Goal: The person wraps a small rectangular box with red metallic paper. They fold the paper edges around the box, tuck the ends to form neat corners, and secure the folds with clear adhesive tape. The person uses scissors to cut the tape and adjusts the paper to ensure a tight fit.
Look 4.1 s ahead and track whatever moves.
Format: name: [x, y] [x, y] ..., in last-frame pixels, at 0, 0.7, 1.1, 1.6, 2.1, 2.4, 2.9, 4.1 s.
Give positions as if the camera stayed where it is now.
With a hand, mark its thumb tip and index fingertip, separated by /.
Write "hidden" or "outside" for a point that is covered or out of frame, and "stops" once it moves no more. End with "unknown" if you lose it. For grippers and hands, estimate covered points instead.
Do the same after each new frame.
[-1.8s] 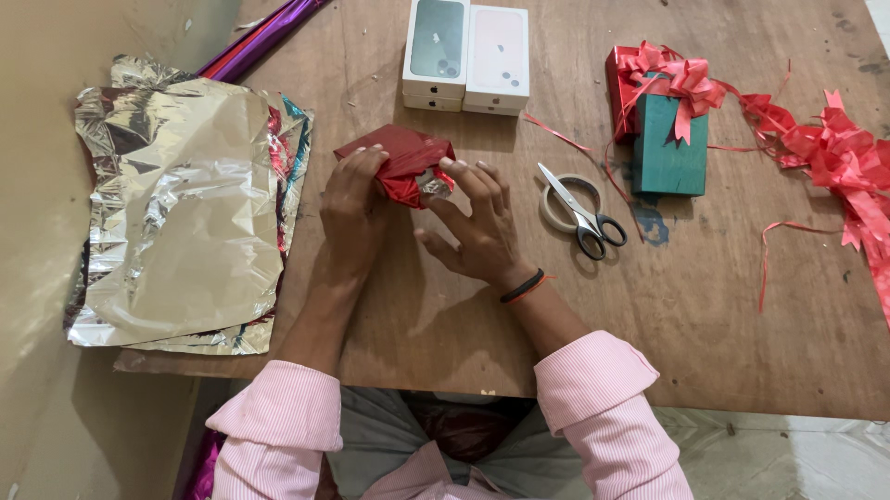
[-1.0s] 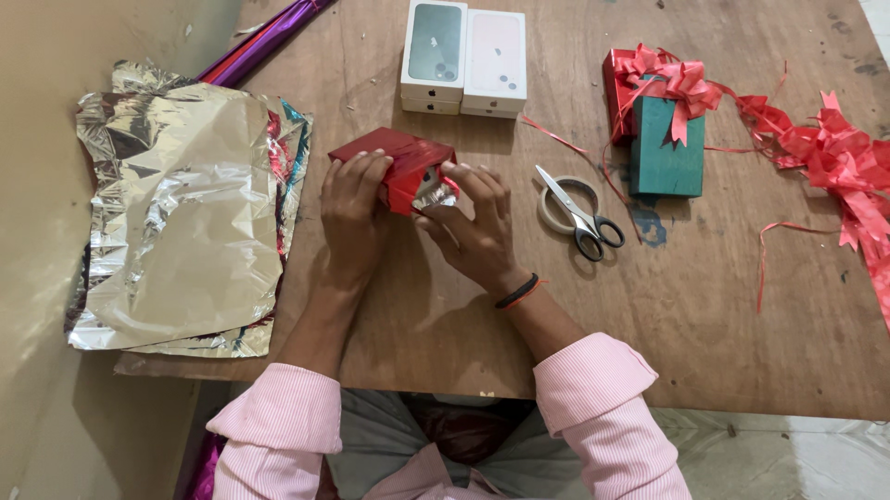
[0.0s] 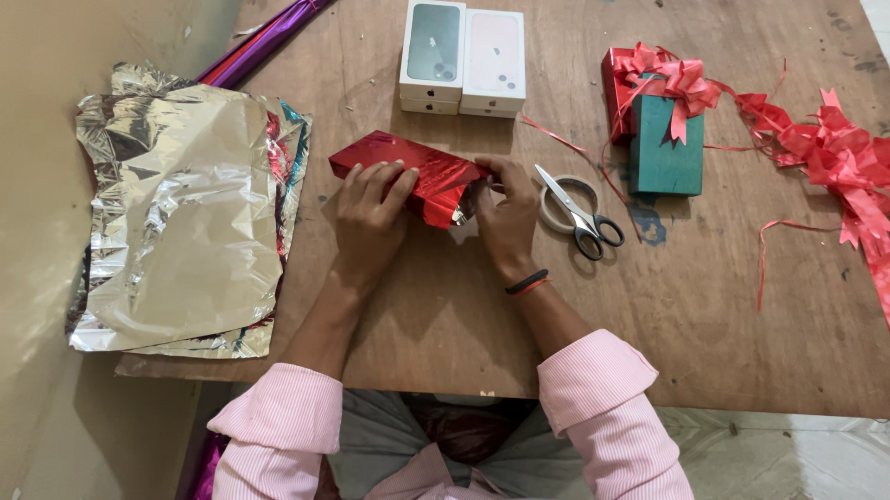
left hand: [395, 196]/[412, 169] [394, 193]/[399, 158] [384, 192]/[391, 154] [392, 201]/[398, 160] [377, 198]/[392, 160] stops
right hand: [479, 176]/[480, 154] [407, 225]/[442, 187] [442, 195]/[451, 191] [422, 206]/[442, 202] [468, 181]/[470, 169] [454, 188]/[466, 155] [488, 166]/[490, 160] [466, 178]/[478, 174]

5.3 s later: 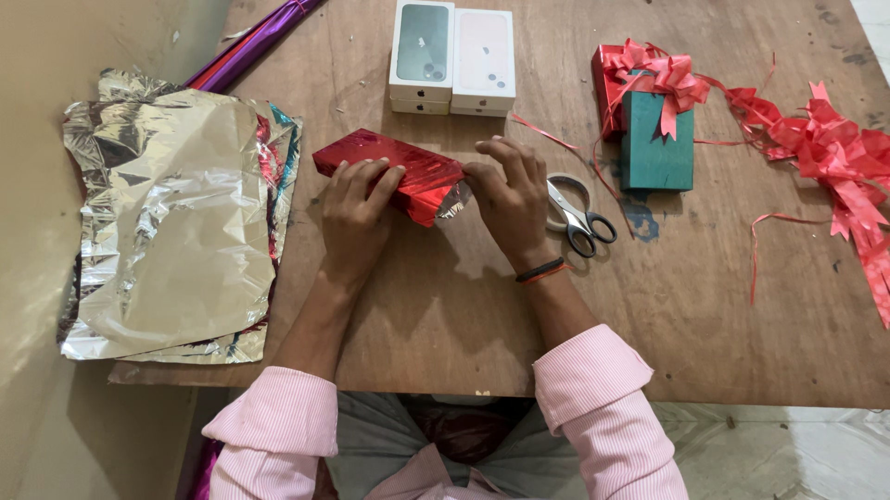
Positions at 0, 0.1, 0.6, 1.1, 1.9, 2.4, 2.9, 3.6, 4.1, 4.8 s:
box wrapped in red metallic paper: [392, 172] [392, 172] [396, 172] [398, 173] [401, 178] [395, 184] [394, 189] [394, 191] [421, 179] [425, 183]
left hand: [379, 195]/[398, 166] [379, 195]/[396, 164] [395, 198]/[399, 159] [396, 200]/[404, 164] [397, 206]/[412, 171] [407, 205]/[417, 172] [408, 211]/[422, 178] [429, 215]/[446, 204] [405, 200]/[396, 184] [398, 188]/[389, 168]
right hand: [466, 173]/[471, 166] [473, 164]/[481, 161] [397, 233]/[436, 187] [415, 211]/[442, 197] [427, 203]/[457, 193] [439, 193]/[453, 180] [447, 186]/[459, 189] [453, 187]/[460, 185] [487, 166]/[472, 147] [458, 193]/[478, 160]

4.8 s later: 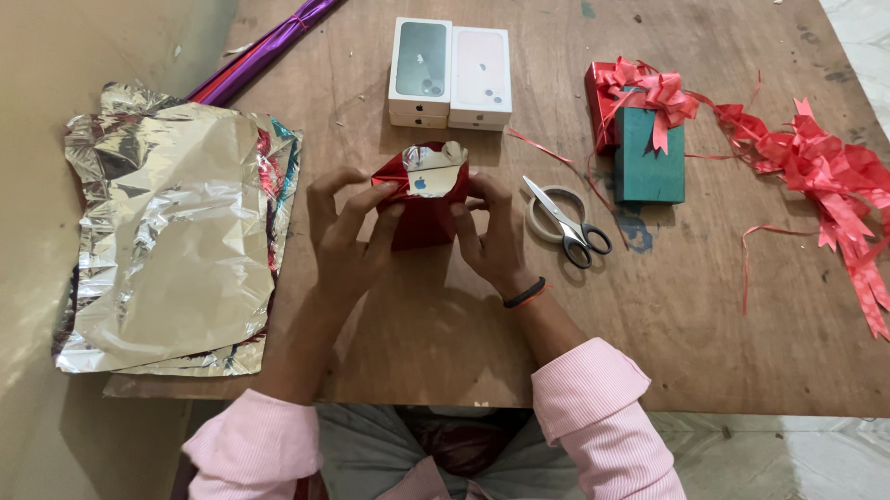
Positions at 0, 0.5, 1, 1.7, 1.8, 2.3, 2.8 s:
left hand: [397, 201]/[388, 182] [399, 207]/[398, 197] [403, 210]/[406, 196] [413, 224]/[426, 193] [413, 227]/[426, 198] [415, 231]/[433, 198] [413, 226]/[426, 194]
right hand: [455, 206]/[474, 174] [459, 210]/[477, 176] [451, 209]/[459, 180] [456, 228]/[450, 192] [456, 230]/[448, 190] [465, 223]/[443, 183] [448, 217]/[452, 187]

